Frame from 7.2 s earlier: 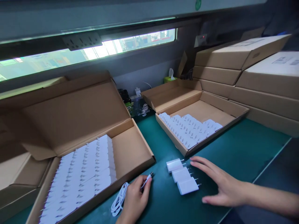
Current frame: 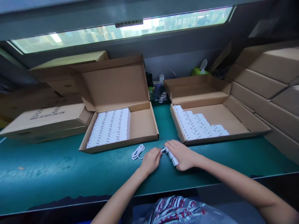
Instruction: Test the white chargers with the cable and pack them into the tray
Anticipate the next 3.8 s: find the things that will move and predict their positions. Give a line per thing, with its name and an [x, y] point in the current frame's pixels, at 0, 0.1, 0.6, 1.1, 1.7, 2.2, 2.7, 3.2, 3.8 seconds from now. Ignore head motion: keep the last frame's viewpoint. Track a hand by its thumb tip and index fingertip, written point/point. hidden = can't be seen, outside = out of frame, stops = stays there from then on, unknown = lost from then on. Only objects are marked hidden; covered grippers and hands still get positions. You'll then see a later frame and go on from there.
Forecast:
coiled white USB cable: [138, 152] [138, 152] [139, 152] [141, 161] [142, 159] [146, 168] [145, 166] [124, 156] [76, 134]
bunch of three white chargers: [171, 156] [171, 156] [171, 155] [171, 155] [171, 155] [170, 156] [171, 157] [170, 162] [166, 183]
left hand: [161, 153]/[164, 152] [162, 153]/[164, 153] [162, 152]/[164, 153] [165, 160]/[168, 161] [165, 158]/[167, 160] [171, 169]/[173, 168] [173, 166]/[174, 167] [128, 150]/[128, 153] [65, 82]/[61, 93]

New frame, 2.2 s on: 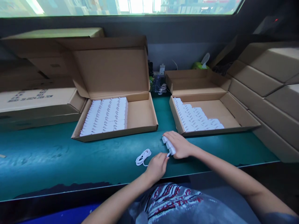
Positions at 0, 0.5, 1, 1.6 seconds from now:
coiled white USB cable: [143, 157] [142, 155] [123, 144] [70, 116]
bunch of three white chargers: [169, 146] [169, 147] [169, 151] [171, 168]
left hand: [168, 158]/[170, 158] [170, 155]/[171, 156] [127, 139]/[126, 142] [54, 47]/[49, 61]

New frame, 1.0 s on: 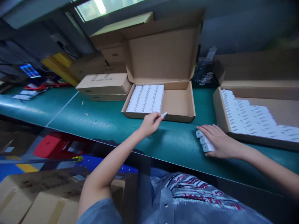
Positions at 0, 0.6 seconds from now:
coiled white USB cable: [160, 122] [132, 86]
bunch of three white chargers: [205, 141] [217, 151]
left hand: [163, 118]/[162, 120] [135, 22]/[131, 35]
right hand: [207, 150]/[198, 128] outside

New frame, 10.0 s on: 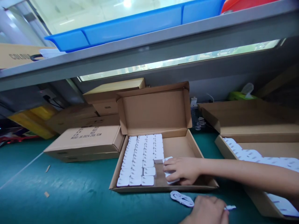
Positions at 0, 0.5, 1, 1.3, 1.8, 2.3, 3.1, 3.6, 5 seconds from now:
coiled white USB cable: [182, 199] [179, 191] [189, 186] [188, 187] [202, 193] [204, 191] [212, 207] [212, 200] [221, 217]
bunch of four white chargers: [169, 170] [170, 166] outside outside outside outside outside outside outside
left hand: [228, 217]/[225, 213] [219, 200]/[223, 199] [224, 196]/[222, 189] [227, 197]/[226, 192] [254, 217]/[257, 217] [261, 218]/outside outside outside outside
right hand: [179, 187]/[167, 183] [172, 183]/[161, 148] outside/[272, 186] outside/[282, 207] outside/[259, 205] outside/[261, 210] outside/[263, 210] outside/[262, 212] outside/[265, 208]

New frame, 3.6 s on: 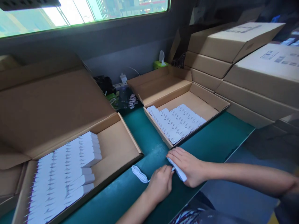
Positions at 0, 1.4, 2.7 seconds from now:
coiled white USB cable: [140, 174] [145, 183] [146, 179]
left hand: [171, 172]/[174, 174] [175, 185]/[179, 184] [177, 179]/[180, 178]

